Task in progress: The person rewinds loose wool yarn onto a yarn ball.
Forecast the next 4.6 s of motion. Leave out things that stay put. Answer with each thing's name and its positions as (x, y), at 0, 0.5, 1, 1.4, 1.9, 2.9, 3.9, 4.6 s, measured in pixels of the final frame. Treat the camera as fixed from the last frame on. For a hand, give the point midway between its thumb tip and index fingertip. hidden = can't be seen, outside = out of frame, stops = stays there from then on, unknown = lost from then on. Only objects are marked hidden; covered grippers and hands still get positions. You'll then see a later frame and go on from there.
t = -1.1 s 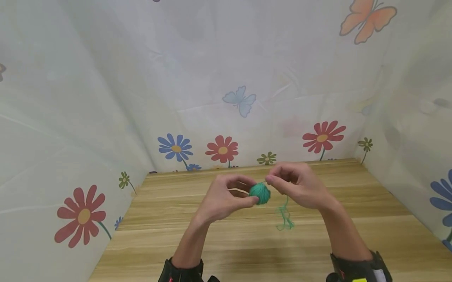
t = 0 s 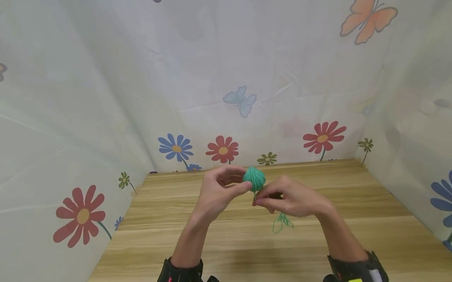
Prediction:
green yarn ball: (254, 179) (263, 197) (263, 197) (257, 186) (250, 174) (262, 194) (257, 183) (252, 173)
left hand: (252, 178) (260, 192) (262, 194) (258, 183) (249, 173) (260, 189) (258, 181) (250, 171)
right hand: (260, 205) (264, 190) (274, 175) (273, 183) (264, 193) (266, 189) (270, 188) (264, 196)

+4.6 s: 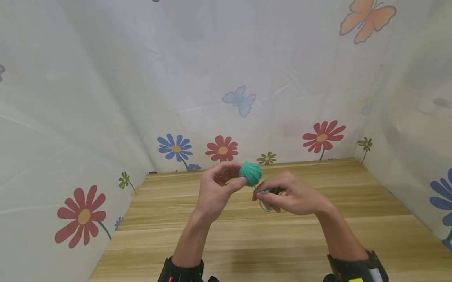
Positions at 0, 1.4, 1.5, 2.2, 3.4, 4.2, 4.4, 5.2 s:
green yarn ball: (250, 174) (259, 192) (258, 190) (247, 172) (262, 198) (260, 190) (257, 186) (247, 172)
left hand: (248, 172) (259, 189) (258, 187) (246, 170) (259, 193) (259, 188) (256, 183) (246, 170)
right hand: (261, 198) (269, 183) (269, 186) (266, 202) (266, 187) (275, 183) (274, 186) (265, 203)

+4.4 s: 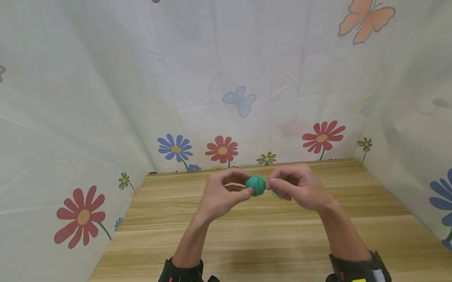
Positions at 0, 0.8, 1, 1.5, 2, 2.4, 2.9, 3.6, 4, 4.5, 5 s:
green yarn ball: (256, 186) (246, 171) (246, 171) (247, 175) (262, 199) (263, 197) (255, 182) (246, 169) (249, 175) (251, 184) (260, 197)
left hand: (255, 183) (245, 170) (244, 169) (245, 173) (259, 192) (261, 192) (255, 179) (244, 167) (246, 171) (249, 178) (257, 191)
right hand: (273, 185) (263, 203) (261, 204) (260, 208) (267, 188) (274, 180) (275, 182) (262, 203) (257, 200) (262, 193) (264, 186)

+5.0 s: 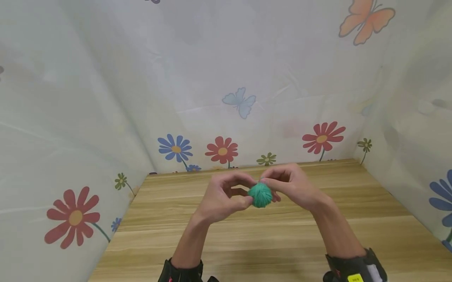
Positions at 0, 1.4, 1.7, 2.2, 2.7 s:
green yarn ball: (260, 195) (251, 180) (250, 183) (252, 196) hidden
left hand: (257, 189) (255, 179) (254, 183) (255, 196) unknown
right hand: (264, 185) (260, 178) (259, 181) (258, 196) unknown

